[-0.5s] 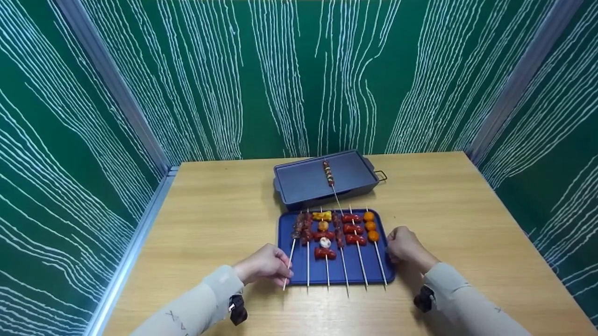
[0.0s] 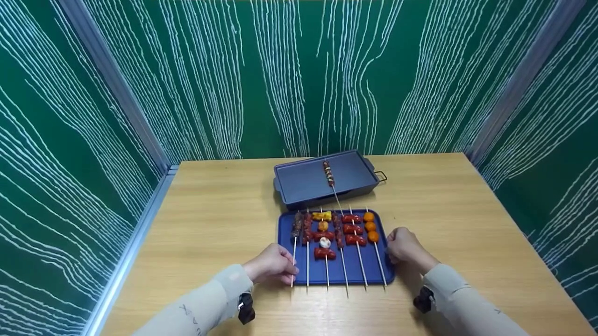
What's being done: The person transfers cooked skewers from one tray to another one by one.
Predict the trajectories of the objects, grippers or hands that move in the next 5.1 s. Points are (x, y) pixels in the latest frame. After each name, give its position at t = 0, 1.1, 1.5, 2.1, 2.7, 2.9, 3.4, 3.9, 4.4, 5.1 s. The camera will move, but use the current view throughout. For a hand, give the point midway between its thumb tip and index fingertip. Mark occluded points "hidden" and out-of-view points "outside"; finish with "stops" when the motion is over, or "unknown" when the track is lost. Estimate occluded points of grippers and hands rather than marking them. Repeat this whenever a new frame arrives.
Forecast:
left hand: (309, 268) (312, 267) (322, 239) (343, 213) (348, 207) (349, 205) (350, 201) (352, 204) (352, 199) (349, 197)

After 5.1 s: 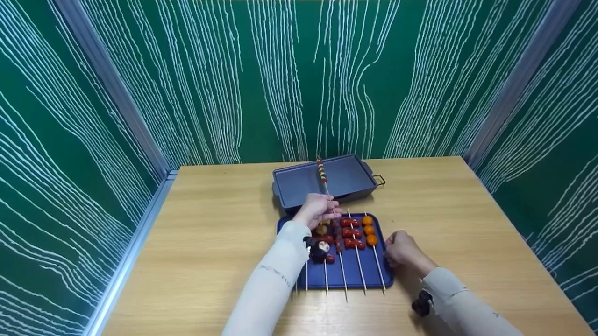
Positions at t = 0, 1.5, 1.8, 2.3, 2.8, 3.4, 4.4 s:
skewer with small multicolored pieces: (324, 182) (296, 199) (294, 207) (289, 215) (283, 227) (280, 245) (286, 249)
left hand: (348, 201) (312, 224) (311, 234) (307, 244) (298, 258) (297, 277) (299, 272)

